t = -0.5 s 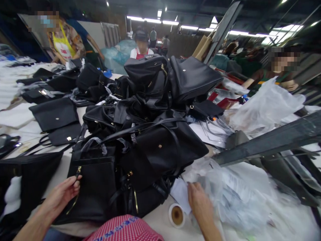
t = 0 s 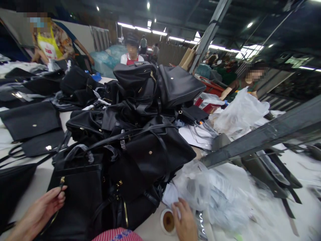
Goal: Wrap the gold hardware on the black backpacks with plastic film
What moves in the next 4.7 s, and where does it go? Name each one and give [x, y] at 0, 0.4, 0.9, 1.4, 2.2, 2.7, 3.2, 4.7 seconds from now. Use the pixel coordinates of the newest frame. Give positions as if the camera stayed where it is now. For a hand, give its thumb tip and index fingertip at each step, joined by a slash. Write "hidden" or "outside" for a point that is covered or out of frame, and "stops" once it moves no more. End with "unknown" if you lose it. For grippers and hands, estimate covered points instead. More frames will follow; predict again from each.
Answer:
small piece of translucent wrapping film: hidden hidden [193, 185] [151, 190] [62, 199] [61, 199] [59, 195] [59, 194]
left hand: [64, 188]/[64, 186] [62, 188]/[62, 188] [60, 192]/[64, 188] [58, 189]/[61, 194] [64, 193]/[58, 198] [64, 189]/[60, 193] [60, 186]/[62, 193] [57, 199]/[59, 196]
right hand: [174, 205]/[173, 203] [184, 178]/[181, 177] [191, 182]/[195, 189] unknown

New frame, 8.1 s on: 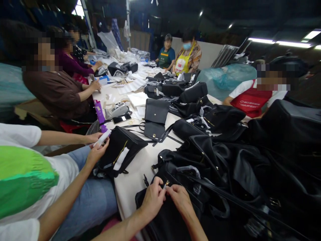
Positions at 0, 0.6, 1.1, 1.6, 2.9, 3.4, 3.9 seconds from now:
black backpack with gold buckle and zippers: [168, 204] [168, 205] [167, 205] [167, 203] [169, 203] [172, 209] outside
left hand: [165, 189]/[165, 185] [164, 187]/[165, 189] [165, 188]/[166, 191] [164, 190]/[162, 187] [157, 174]/[162, 182] outside outside
right hand: [167, 186]/[169, 197] [166, 189]/[168, 199] [166, 187]/[167, 192] [164, 187]/[164, 190] [182, 179]/[181, 178] [213, 187]/[204, 179] [241, 221]/[233, 209]

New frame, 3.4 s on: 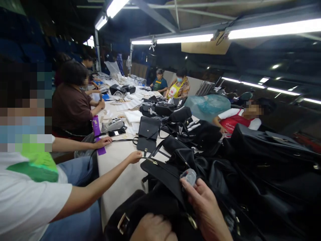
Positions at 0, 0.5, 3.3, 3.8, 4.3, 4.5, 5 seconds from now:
black backpack with gold buckle and zippers: [158, 204] outside hidden outside outside outside outside
right hand: [186, 177]/[183, 177] [211, 213]/[208, 208] unknown

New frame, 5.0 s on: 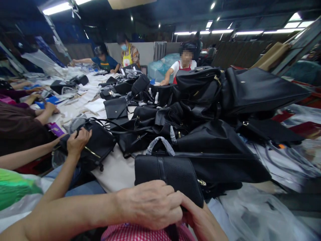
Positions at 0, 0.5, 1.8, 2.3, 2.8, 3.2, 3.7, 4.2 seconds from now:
black backpack with gold buckle and zippers: [169, 186] [165, 182] [160, 179] [159, 177] [156, 180] stops
left hand: [177, 217]/[169, 214] [173, 221]/[160, 203] [156, 196]/[156, 203] [154, 201]/[148, 200] [143, 192]/[144, 200] [142, 191]/[148, 191] [140, 185]/[145, 189] [136, 183]/[138, 185]
right hand: [176, 195]/[174, 197] [171, 195]/[167, 181] unknown

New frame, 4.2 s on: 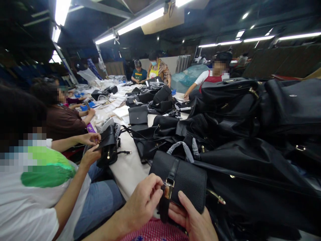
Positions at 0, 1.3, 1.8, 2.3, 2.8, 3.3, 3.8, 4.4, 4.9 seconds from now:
black backpack with gold buckle and zippers: [178, 189] hidden [172, 185] [171, 182] [173, 182] [171, 184] [172, 180] [173, 180] [163, 178]
left hand: [160, 188]/[162, 190] [132, 157]/[132, 163] [158, 169]/[155, 175] [115, 169]/[124, 165] [160, 172]/[167, 166] [158, 166]/[162, 167] [164, 190]/[164, 186] [164, 195]/[163, 198] [147, 202]/[156, 199]

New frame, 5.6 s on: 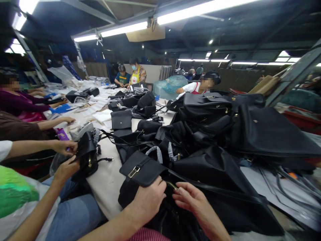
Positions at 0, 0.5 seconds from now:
left hand: [164, 194]/[165, 193] [168, 197]/[169, 204]
right hand: [180, 186]/[176, 185] [172, 198]/[172, 197]

